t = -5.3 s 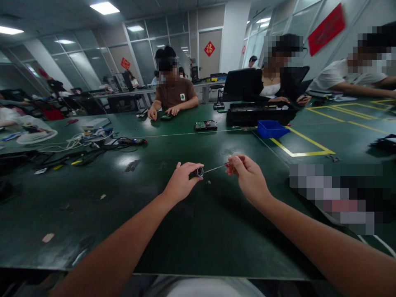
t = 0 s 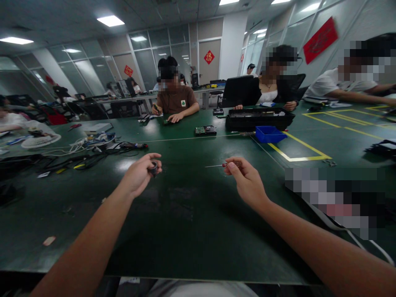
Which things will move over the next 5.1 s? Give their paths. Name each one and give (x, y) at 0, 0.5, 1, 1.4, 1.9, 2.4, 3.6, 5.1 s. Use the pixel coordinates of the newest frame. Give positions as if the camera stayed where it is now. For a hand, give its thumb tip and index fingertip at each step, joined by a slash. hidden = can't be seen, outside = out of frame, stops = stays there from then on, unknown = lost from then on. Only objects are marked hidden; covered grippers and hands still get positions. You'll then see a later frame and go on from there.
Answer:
small screwdriver with red collar: (224, 165) (223, 173) (217, 172) (218, 171) (218, 173) (218, 175) (223, 171) (222, 172)
black cylindrical part with silver rim: (153, 168) (194, 173) (195, 175) stops
left hand: (154, 167)/(158, 157) (196, 178)/(197, 163) (199, 180)/(202, 172) (201, 181)/(202, 172) (202, 182)/(203, 172) (202, 181)/(203, 171) (201, 180)/(204, 169) (201, 183)/(201, 171)
right hand: (229, 164)/(224, 162) (224, 167)/(221, 170) (219, 172)/(215, 169) (221, 170)/(217, 168) (220, 172)/(217, 171) (221, 172)/(215, 173) (228, 161)/(225, 167) (224, 168)/(222, 170)

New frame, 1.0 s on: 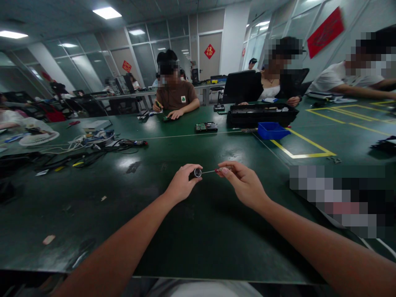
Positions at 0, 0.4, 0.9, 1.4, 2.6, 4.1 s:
right hand: (221, 170)/(217, 166) (223, 168)/(219, 166) (222, 170)/(219, 169) (223, 169)/(217, 171) (231, 158)/(227, 165) (226, 165)/(224, 168)

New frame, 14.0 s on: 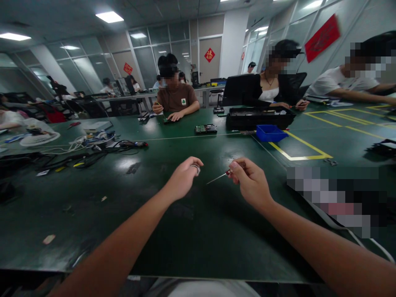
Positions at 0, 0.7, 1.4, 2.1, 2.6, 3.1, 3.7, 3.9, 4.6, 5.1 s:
small screwdriver with red collar: (227, 172) (224, 170) (222, 173) (220, 169) (225, 167) (222, 171) (224, 174) (223, 174) (226, 168) (234, 160)
black cylindrical part with silver rim: (196, 167) (201, 176) (200, 177) (198, 175) (200, 176) (200, 176) stops
left hand: (195, 172)/(202, 167) (205, 183)/(208, 171) (206, 182)/(208, 172) (203, 179)/(205, 169) (205, 180)/(207, 170) (205, 181)/(208, 169) (208, 184)/(209, 172) stops
right hand: (232, 163)/(229, 169) (228, 166)/(224, 168) (226, 169)/(220, 171) (225, 165)/(222, 165) (233, 160)/(227, 163) (227, 168)/(223, 167) (227, 166)/(223, 171) (228, 168)/(221, 167) (233, 158)/(229, 163) (245, 155)/(239, 157)

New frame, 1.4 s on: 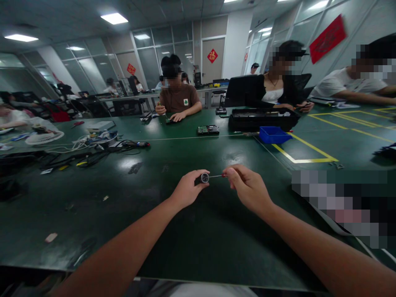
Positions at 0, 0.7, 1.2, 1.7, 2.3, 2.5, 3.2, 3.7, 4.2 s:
small screwdriver with red collar: (225, 175) (223, 171) (228, 169) (225, 173) (227, 175) (225, 175) (229, 170) (237, 162) (237, 162)
small dark round insert: hidden hidden hidden hidden hidden hidden (211, 182) (211, 182) (226, 191)
left hand: (208, 184)/(211, 173) (205, 181)/(207, 170) (207, 182)/(209, 171) (207, 182)/(210, 171) (210, 185)/(211, 173) (208, 183)/(210, 172) (207, 182)/(210, 171) (208, 184)/(211, 174) (232, 196)/(229, 191)
right hand: (228, 171)/(223, 173) (228, 167)/(225, 167) (236, 162)/(230, 165) (230, 170)/(226, 169) (230, 168)/(226, 173) (230, 170)/(224, 168) (235, 160)/(232, 165) (248, 157)/(242, 159) (248, 158)/(242, 159)

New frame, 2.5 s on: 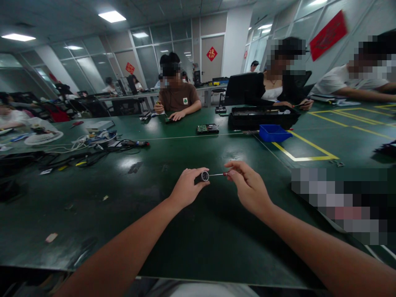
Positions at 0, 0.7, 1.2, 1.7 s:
small screwdriver with red collar: (225, 174) (229, 168) (237, 160) (237, 161)
small dark round insert: hidden (211, 181) (211, 181) (226, 190)
left hand: (208, 182)/(210, 171) (207, 181)/(210, 170) (208, 183)/(211, 173) (232, 195)/(229, 190)
right hand: (230, 169)/(223, 167) (235, 158)/(232, 163) (248, 155)/(242, 157) (248, 156)/(242, 157)

